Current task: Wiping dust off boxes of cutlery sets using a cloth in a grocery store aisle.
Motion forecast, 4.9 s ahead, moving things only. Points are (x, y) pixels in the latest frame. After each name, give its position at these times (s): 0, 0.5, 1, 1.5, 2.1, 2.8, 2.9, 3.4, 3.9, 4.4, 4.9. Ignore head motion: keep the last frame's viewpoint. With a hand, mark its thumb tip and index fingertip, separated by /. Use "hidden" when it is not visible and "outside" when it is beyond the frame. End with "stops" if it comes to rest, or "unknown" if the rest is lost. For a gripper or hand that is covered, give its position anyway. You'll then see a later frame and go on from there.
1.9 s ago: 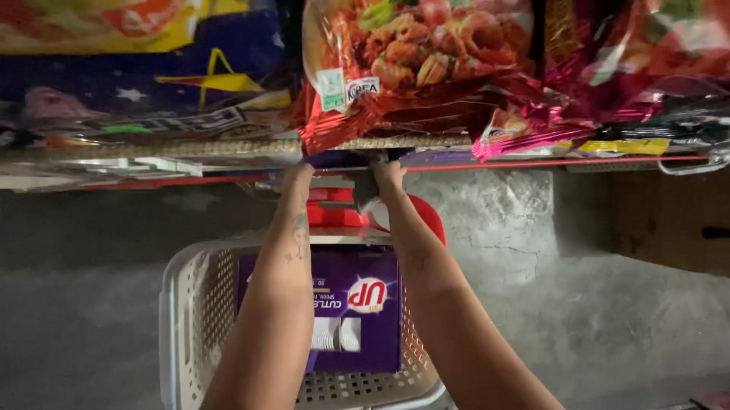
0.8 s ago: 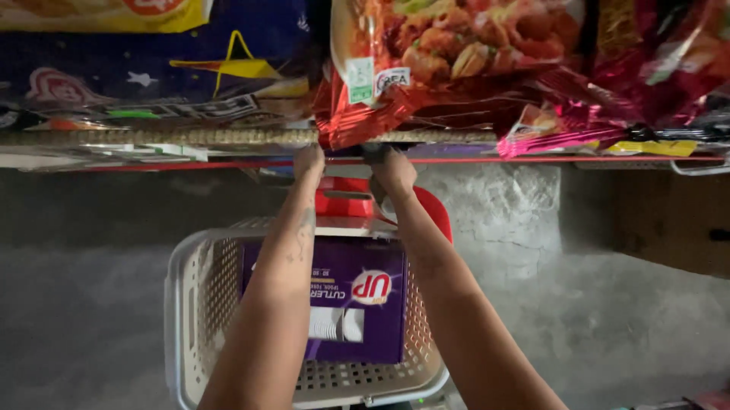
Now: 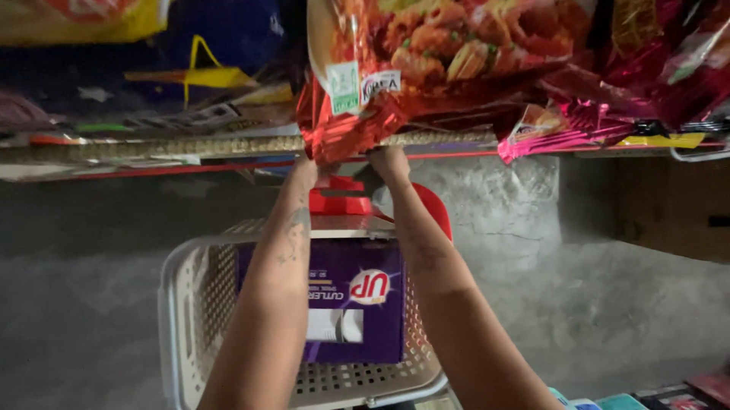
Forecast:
purple cutlery set box: (345, 147) (344, 146) (334, 151) (356, 149) (389, 258) (328, 287) (331, 314) (401, 386) (335, 371) (340, 343) outside
grey cloth: (370, 178) (371, 174) (344, 154) (360, 154) (379, 314) (391, 384) (397, 382) (325, 371) (274, 353) (276, 349) (334, 309)
left hand: (322, 138)/(317, 142) (341, 142)/(313, 138) (320, 134)/(314, 136) (352, 128)/(317, 126) (314, 309)/(322, 245) (294, 345)/(260, 329) (291, 361)/(249, 341) outside/(305, 391) (249, 391)/(184, 325) (234, 357)/(165, 297) outside/(250, 357)
right hand: (363, 148)/(372, 148) (364, 157)/(376, 139) (349, 156)/(353, 149) (350, 170)/(368, 131) (387, 317)/(390, 299) (381, 364)/(384, 333) (394, 353)/(399, 327) (347, 362)/(344, 330) (277, 347)/(269, 312) (273, 362)/(265, 323) (353, 285)/(362, 285)

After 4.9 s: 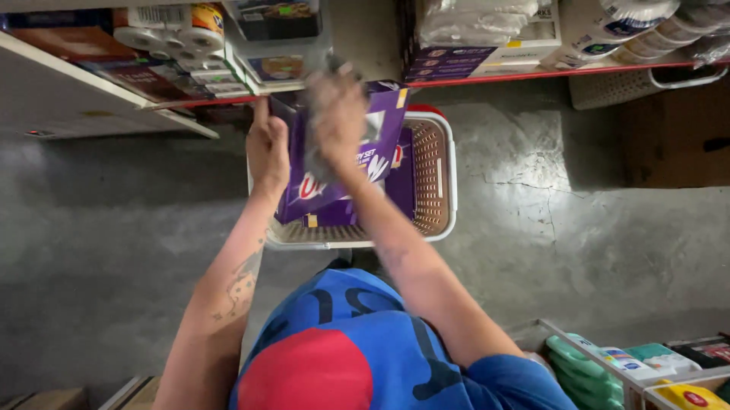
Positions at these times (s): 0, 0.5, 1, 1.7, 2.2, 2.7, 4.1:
purple cutlery set box: (336, 150) (335, 136) (344, 148) (337, 157) (327, 153) (332, 152) (325, 137)
grey cloth: (323, 120) (305, 141) (314, 118) (397, 107) (332, 102) (303, 114) (435, 86)
left hand: (280, 118)/(270, 93) (281, 93)/(260, 79) (292, 111)/(279, 87) (317, 165)/(288, 132) (280, 114)/(250, 100) (276, 120)/(249, 111) (322, 148)/(299, 116)
right hand: (336, 112)/(336, 91) (306, 145)/(309, 110) (316, 119)/(326, 82) (386, 90)/(396, 89) (325, 112)/(332, 86) (300, 146)/(304, 109) (462, 93)/(470, 74)

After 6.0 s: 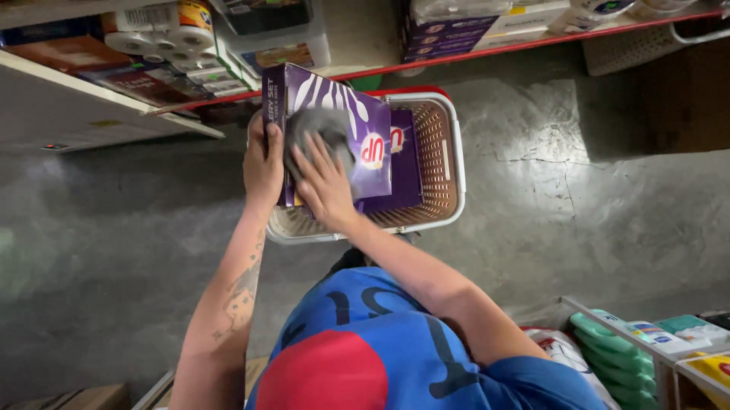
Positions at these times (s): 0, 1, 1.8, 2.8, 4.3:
purple cutlery set box: (331, 137) (348, 159) (323, 156) (302, 158) (345, 128)
grey cloth: (319, 137) (338, 51) (355, 93) (384, 117) (391, 190)
left hand: (273, 118)/(265, 103) (334, 168)/(295, 128) (325, 172)/(283, 134) (297, 169)/(256, 156) (308, 153)/(303, 146)
right hand: (309, 171)/(305, 137) (339, 110)/(334, 73) (364, 95)/(363, 85) (359, 114)/(362, 92) (398, 148)/(402, 155)

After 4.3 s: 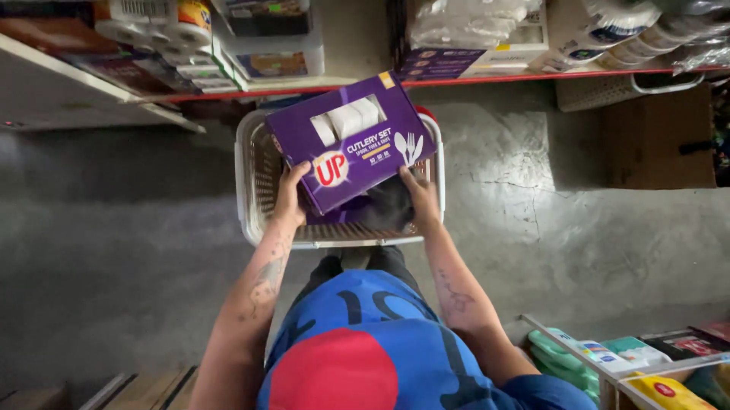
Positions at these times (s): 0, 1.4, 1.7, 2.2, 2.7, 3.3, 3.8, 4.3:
purple cutlery set box: (350, 142) (355, 145) (339, 151) (344, 155) (349, 152) (322, 163) (333, 153) (348, 157)
grey cloth: (388, 206) (303, 139) (383, 121) (375, 130) (404, 136) (389, 163) (390, 172) (391, 234)
left hand: (313, 163)/(307, 155) (276, 141)/(276, 140) (284, 142)/(281, 138) (281, 150)/(279, 143) (326, 162)/(291, 148) (301, 192)/(273, 175) (309, 181)/(287, 194) (298, 176)/(300, 172)
right hand: (400, 167)/(401, 173) (299, 172)/(293, 141) (367, 101)/(373, 86) (373, 97)/(381, 74) (389, 147)/(400, 125) (394, 122)/(404, 118) (360, 174)/(374, 163) (384, 205)/(389, 189)

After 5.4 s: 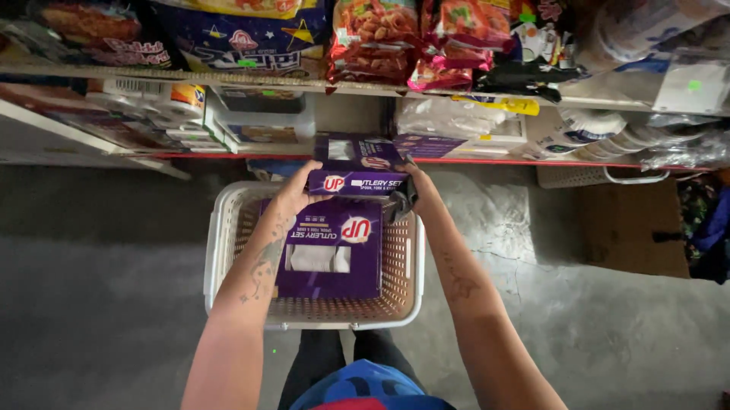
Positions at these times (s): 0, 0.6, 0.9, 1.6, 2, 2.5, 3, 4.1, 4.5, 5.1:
purple cutlery set box: (358, 166) (357, 158) (354, 153) (356, 155) (355, 159) (353, 146) stops
purple cutlery set box: (319, 247) (319, 247) (319, 247) (319, 247) (319, 247) (319, 247) (302, 257) (311, 267) (312, 284) (329, 298)
grey cloth: (400, 204) (396, 191) (388, 184) (384, 207) (376, 206) (386, 173) (355, 235) (279, 262) (340, 259) (287, 235)
left hand: (323, 161)/(322, 172) (335, 195)/(322, 186) (327, 184)/(319, 182) (344, 172)/(330, 166) (336, 193)/(335, 170) (310, 190)/(321, 182) (268, 252)/(259, 254) (256, 249)/(241, 235) (276, 258)/(255, 241) (301, 297)/(279, 253)
right hand: (400, 162)/(397, 168) (391, 172)/(392, 173) (392, 174)/(396, 173) (371, 203)/(372, 189) (379, 202)/(372, 188) (381, 202)/(383, 188) (352, 249)/(370, 226) (278, 288)/(290, 246) (322, 273)/(331, 250) (295, 248)/(297, 220)

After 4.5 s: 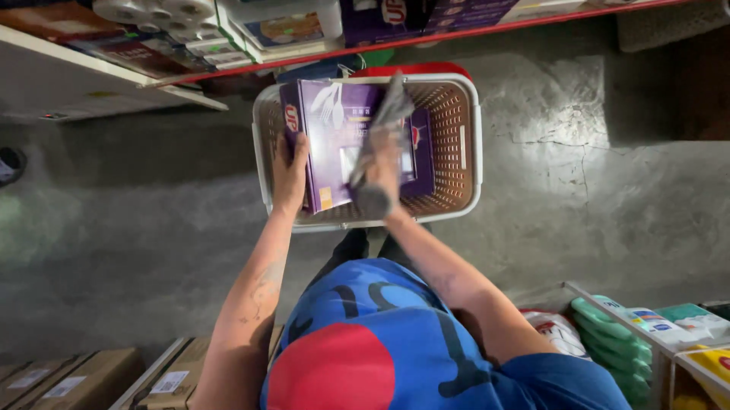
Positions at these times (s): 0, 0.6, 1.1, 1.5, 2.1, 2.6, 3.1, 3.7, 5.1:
purple cutlery set box: (346, 143) (363, 156) (360, 147) (363, 150) (371, 122) (367, 115) (385, 116) (356, 141) (374, 154)
grey cloth: (380, 142) (317, 111) (373, 142) (404, 129) (343, 103) (400, 121) (489, 121) (420, 92) (421, 73)
left hand: (309, 133)/(290, 128) (343, 177)/(315, 137) (316, 137)/(313, 125) (324, 132)/(314, 125) (341, 111)/(333, 92) (361, 142)/(376, 68) (385, 141)/(373, 96) (325, 104)/(301, 97) (350, 133)/(327, 113)
right hand: (364, 159)/(369, 133) (328, 123)/(325, 94) (358, 165)/(365, 136) (401, 124)/(414, 105) (347, 188)/(352, 132) (406, 176)/(433, 140) (516, 129)/(505, 123) (403, 119)/(418, 94) (398, 108)/(414, 80)

